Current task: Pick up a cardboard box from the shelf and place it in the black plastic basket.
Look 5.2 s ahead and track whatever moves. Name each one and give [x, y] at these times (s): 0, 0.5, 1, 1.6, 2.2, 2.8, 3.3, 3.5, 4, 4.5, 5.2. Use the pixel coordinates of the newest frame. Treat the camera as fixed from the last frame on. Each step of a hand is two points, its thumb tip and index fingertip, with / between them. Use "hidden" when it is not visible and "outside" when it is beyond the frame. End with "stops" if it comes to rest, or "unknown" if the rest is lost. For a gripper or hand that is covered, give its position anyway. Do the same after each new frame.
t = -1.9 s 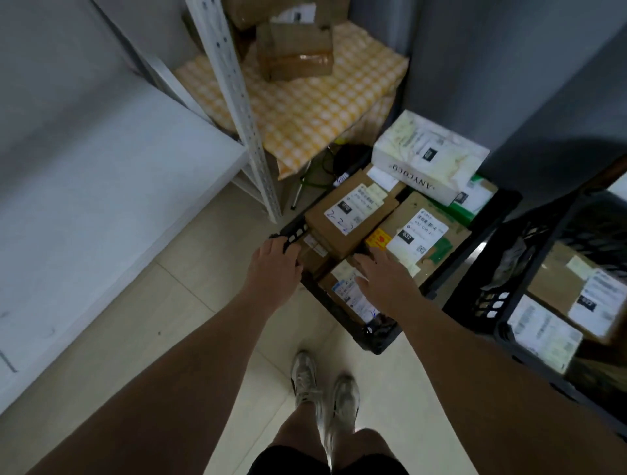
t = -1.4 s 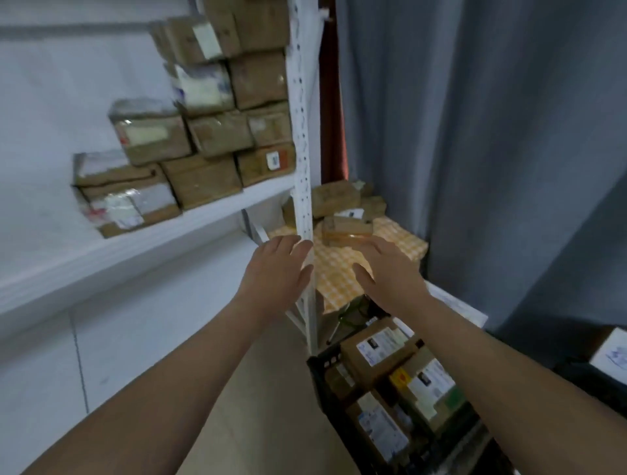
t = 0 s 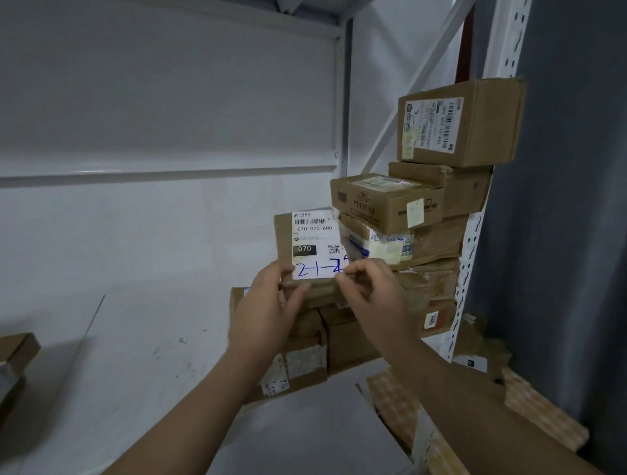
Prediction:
small taped box with 070 label: [312, 255] [293, 258] [269, 261] outside outside outside stops
crumpled box with white tape: [289, 357] [289, 357] [289, 357] [289, 357] [289, 357] [289, 357] [270, 340] [276, 334] [249, 328] [197, 331] [154, 398]
left hand: [303, 281]/[296, 269] [267, 287]/[258, 264] [250, 303]/[234, 274] outside outside outside [235, 372]/[233, 328] [265, 343]/[258, 318] [223, 366]/[213, 364] [167, 412]/[136, 376] [115, 438]/[111, 391]
right hand: [337, 275]/[341, 271] [321, 293]/[330, 259] [292, 303]/[309, 260] outside/[36, 326] outside [83, 372]/[92, 345] [298, 355]/[297, 331] [311, 346]/[310, 320] [286, 344]/[293, 324] [249, 376]/[258, 350] [176, 420]/[183, 367]

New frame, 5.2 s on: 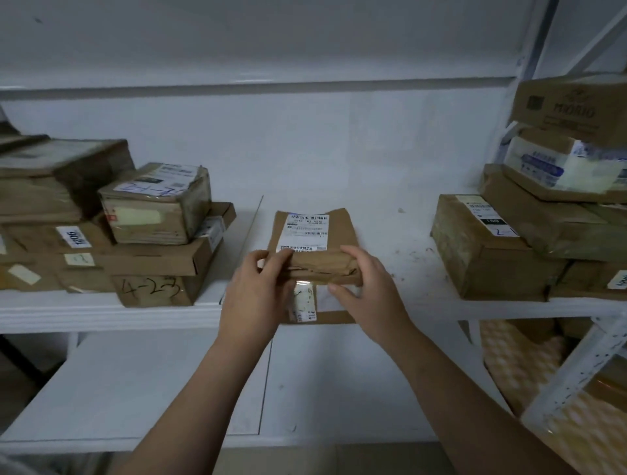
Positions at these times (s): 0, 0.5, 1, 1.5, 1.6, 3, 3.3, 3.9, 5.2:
crumpled box with white tape: [315, 262] [261, 252] [263, 245] stops
left hand: [289, 281]/[287, 248] [243, 259]/[246, 235] [286, 244]/[287, 229] [499, 197]/[508, 151] [558, 177]/[568, 112] outside outside outside [549, 298]/[542, 262]
right hand: [330, 284]/[338, 246] [276, 266]/[283, 234] [338, 253]/[346, 227] [596, 187]/[602, 157] outside outside outside outside outside

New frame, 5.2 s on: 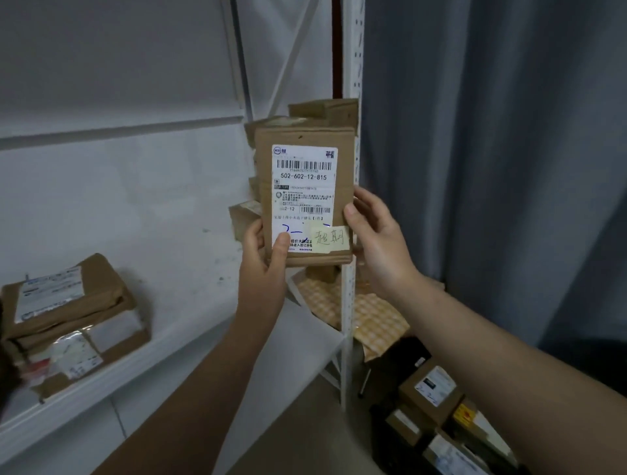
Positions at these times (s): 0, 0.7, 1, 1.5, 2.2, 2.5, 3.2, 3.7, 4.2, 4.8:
box with 502 label and sticky note: [306, 196] [615, 383] [611, 425] outside outside outside outside outside outside hidden
left hand: [286, 233]/[276, 218] [626, 427]/[598, 390] [619, 446]/[590, 420] outside outside outside outside outside outside/[625, 434] [401, 356]/[384, 339]
right hand: [344, 207]/[348, 186] outside outside outside outside outside outside outside outside [440, 341]/[426, 328]

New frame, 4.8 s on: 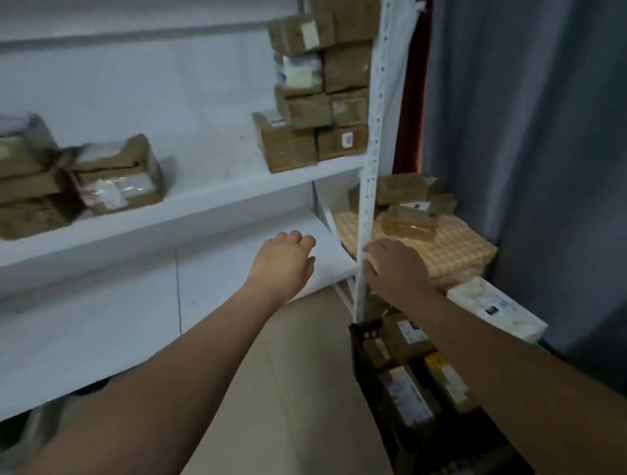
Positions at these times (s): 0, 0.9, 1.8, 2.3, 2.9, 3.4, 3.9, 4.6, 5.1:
Miorio box marked 4-1-6: [301, 34] [302, 6] outside outside [116, 62] [66, 116] [63, 126] [68, 137] [68, 137]
left hand: [313, 252]/[311, 239] [304, 62]/[292, 3] [247, 5]/outside [218, 14]/outside [156, 122]/[113, 74] [73, 156]/[66, 128] [77, 143]/[73, 135] [236, 103]/[236, 85] [297, 74]/[286, 49]
right hand: [365, 256]/[363, 245] [321, 35]/[334, 20] [289, 33]/outside [261, 49]/[256, 3] [153, 98]/[149, 76] [91, 149]/[93, 121] [109, 141]/[95, 119] [277, 102]/[273, 93] [310, 80]/[323, 57]

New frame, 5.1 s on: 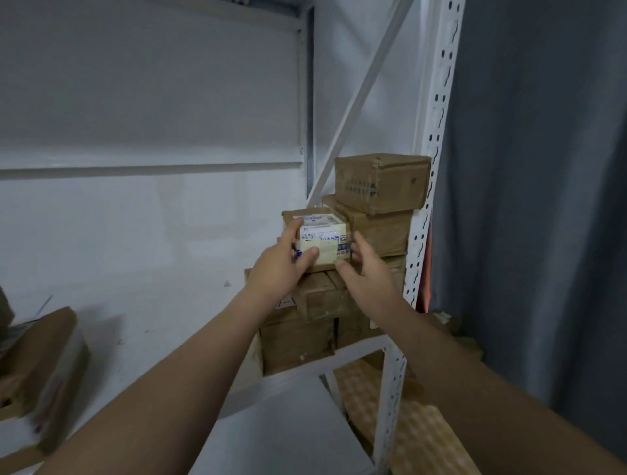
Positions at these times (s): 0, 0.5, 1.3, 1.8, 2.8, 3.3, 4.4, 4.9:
small box with blue and white print: [318, 238] [311, 220] [239, 251] [45, 270] outside outside stops
long narrow cardboard box: [323, 296] [323, 296] [323, 296] [323, 296] [323, 296] [323, 296] [275, 271] [204, 246]
left hand: [316, 247]/[301, 213] [297, 221]/[290, 207] [185, 235]/[216, 237] outside outside [70, 284]/[82, 258] [260, 330]/[255, 283] [182, 340]/[162, 291]
right hand: [336, 258]/[351, 226] [346, 229]/[350, 236] [253, 224]/[250, 211] [2, 259]/[59, 218] outside [158, 293]/[162, 279] [326, 276]/[323, 264] [212, 249]/[271, 233]

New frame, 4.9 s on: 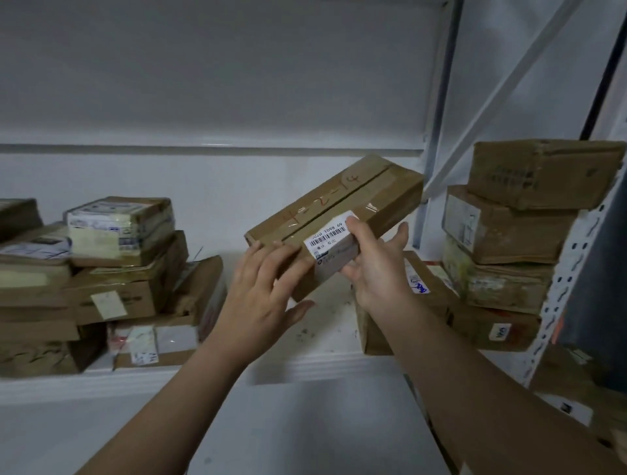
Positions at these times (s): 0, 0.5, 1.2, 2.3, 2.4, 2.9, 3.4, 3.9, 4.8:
long narrow cardboard box: [333, 220] [294, 255] [288, 280] [250, 305] [250, 305] [246, 313] stops
cardboard box with 150 label: [402, 304] [402, 304] [402, 304] [402, 304] [402, 304] [396, 298] [383, 298] [377, 276] [360, 321]
left hand: [309, 299]/[303, 252] [226, 255]/[205, 216] [286, 331]/[280, 275] [266, 340]/[259, 328] [274, 330]/[260, 325] [384, 290]/[376, 278] [367, 287]/[365, 281] [349, 309]/[334, 274] [316, 318]/[309, 290]
right hand: [343, 223]/[395, 217] [354, 215]/[369, 195] [298, 246]/[314, 242] [290, 311]/[282, 304] [307, 307]/[295, 298] [419, 310]/[412, 297] [412, 299]/[413, 301] [399, 302]/[411, 285] [390, 325]/[412, 290]

